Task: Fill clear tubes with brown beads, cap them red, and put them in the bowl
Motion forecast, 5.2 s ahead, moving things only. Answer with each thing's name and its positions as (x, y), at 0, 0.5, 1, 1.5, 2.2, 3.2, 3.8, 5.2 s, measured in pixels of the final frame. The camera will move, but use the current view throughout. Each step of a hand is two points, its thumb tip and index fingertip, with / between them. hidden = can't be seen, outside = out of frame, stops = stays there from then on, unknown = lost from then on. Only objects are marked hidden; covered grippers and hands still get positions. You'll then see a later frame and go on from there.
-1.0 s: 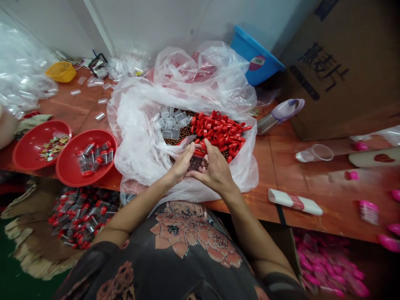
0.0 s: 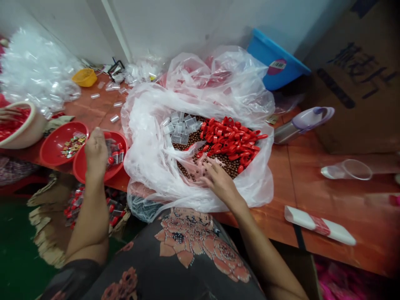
clear plastic tube: hidden hidden (195, 135) (220, 160) (227, 151) (209, 162) (210, 166) (198, 177)
red cap: hidden hidden hidden (232, 151) (249, 163) (221, 158) (223, 152) (202, 168)
left hand: (99, 130)/(111, 134) (183, 142)/(184, 140) (199, 138)/(195, 137) (225, 161)/(222, 157) (234, 154)/(233, 150) (212, 167)/(214, 160) (209, 172)/(213, 165) (204, 158)/(211, 167)
right hand: (202, 177)/(201, 162) (226, 166)/(222, 163) (228, 172)/(224, 165) (235, 156)/(232, 146) (244, 164)/(247, 157) (226, 159)/(223, 155) (224, 156)/(221, 148) (196, 185)/(201, 161)

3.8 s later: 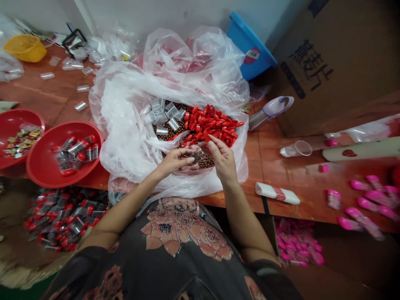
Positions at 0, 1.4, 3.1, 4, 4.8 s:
clear plastic tube: (196, 154) (185, 166) hidden hidden hidden
red cap: (208, 139) (188, 156) hidden hidden hidden
clear plastic tube: hidden hidden (160, 129) (177, 132) (189, 145)
red cap: hidden hidden (201, 150) (201, 151) (202, 135)
left hand: (196, 160)/(198, 153) (190, 146)/(197, 155) (164, 133)/(161, 125) (186, 135)/(181, 130) (189, 152)/(187, 145)
right hand: (209, 143)/(206, 135) (183, 174)/(187, 150) (203, 153)/(199, 145) (203, 156)/(200, 145) (203, 143)/(204, 126)

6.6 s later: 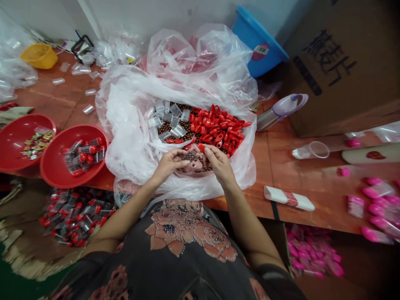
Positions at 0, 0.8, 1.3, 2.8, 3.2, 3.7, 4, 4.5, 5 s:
clear plastic tube: (191, 157) (191, 160) (188, 167) hidden hidden hidden hidden hidden hidden
red cap: (201, 148) (193, 151) (195, 160) hidden hidden hidden hidden hidden hidden
clear plastic tube: hidden hidden hidden hidden hidden (165, 130) (174, 125) (177, 127) (173, 126)
left hand: (190, 163)/(187, 154) (193, 163)/(187, 155) (191, 153)/(194, 149) (103, 113)/(105, 114) (165, 138)/(171, 132) (170, 127)/(164, 128) (181, 126)/(175, 129) (187, 128)/(182, 127) (179, 126)/(177, 122)
right hand: (205, 149)/(199, 146) (188, 168)/(192, 145) (199, 160)/(202, 150) (197, 154)/(191, 147) (197, 144)/(192, 144) (192, 134)/(189, 129) (193, 135)/(195, 129) (199, 136)/(197, 131) (193, 142)/(194, 131)

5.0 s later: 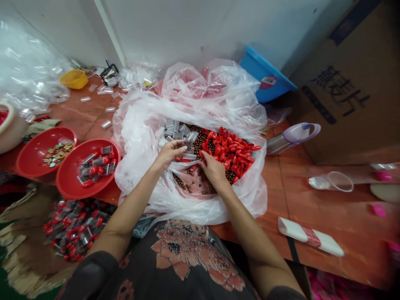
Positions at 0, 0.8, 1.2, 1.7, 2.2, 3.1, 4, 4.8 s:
clear plastic tube: (182, 147) (197, 173) (199, 176) (197, 178) (197, 178) (197, 189) (196, 187) (186, 188)
red cap: (202, 155) (209, 169) (208, 174) (209, 175) (204, 172) (201, 182) (198, 178) (186, 179)
left hand: (188, 147)/(187, 142) (202, 179)/(204, 170) (204, 182)/(207, 172) (204, 182)/(207, 172) (204, 182)/(206, 164) (199, 173)/(207, 173) (193, 166)/(209, 175) unknown
right hand: (201, 161)/(202, 151) (214, 172)/(208, 165) (212, 175)/(205, 171) (215, 174)/(218, 171) (212, 180)/(209, 176) (210, 188)/(201, 182) (191, 194)/(197, 170) (182, 195)/(187, 171)

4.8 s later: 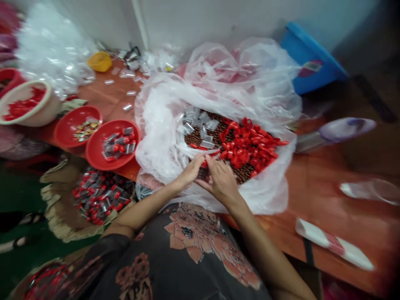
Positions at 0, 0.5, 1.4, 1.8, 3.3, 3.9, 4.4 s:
clear plastic tube: hidden hidden (205, 134) (210, 138) (214, 139) (221, 152) (220, 157)
red cap: hidden hidden hidden hidden (228, 139) (231, 147) (222, 148)
right hand: (198, 178)/(206, 156) (216, 171)/(213, 163) (197, 152)/(190, 145) (225, 157)/(218, 155) (226, 143)/(227, 134) (233, 146)/(234, 137) (229, 156)/(226, 144)

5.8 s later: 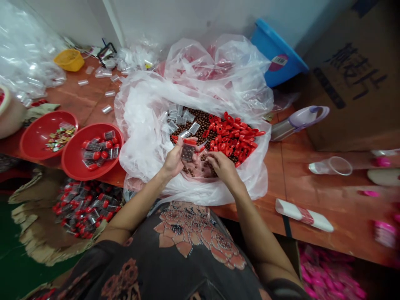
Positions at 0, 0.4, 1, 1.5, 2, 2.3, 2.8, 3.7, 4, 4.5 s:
clear plastic tube: (188, 152) (187, 154) (195, 162) (197, 163) (200, 161) (199, 165) (137, 140) (181, 158) (183, 160) (120, 136)
red cap: (190, 142) (189, 144) (198, 154) (200, 153) (202, 151) (201, 156) (135, 129) (181, 149) (183, 151) (118, 125)
left hand: (182, 134)/(198, 139) (184, 143)/(198, 140) (190, 144)/(208, 150) (193, 143)/(208, 153) (198, 143)/(209, 147) (200, 147)/(206, 152) (130, 124)/(137, 127) (179, 139)/(184, 136) (179, 142)/(182, 138) (112, 116)/(120, 122)
right hand: (208, 158)/(205, 153) (207, 163)/(206, 161) (209, 154)/(206, 150) (198, 168)/(198, 155) (194, 171)/(205, 140) (192, 170)/(198, 148) (194, 168)/(202, 146) (174, 167)/(179, 141) (175, 169)/(180, 146) (192, 160)/(197, 143)

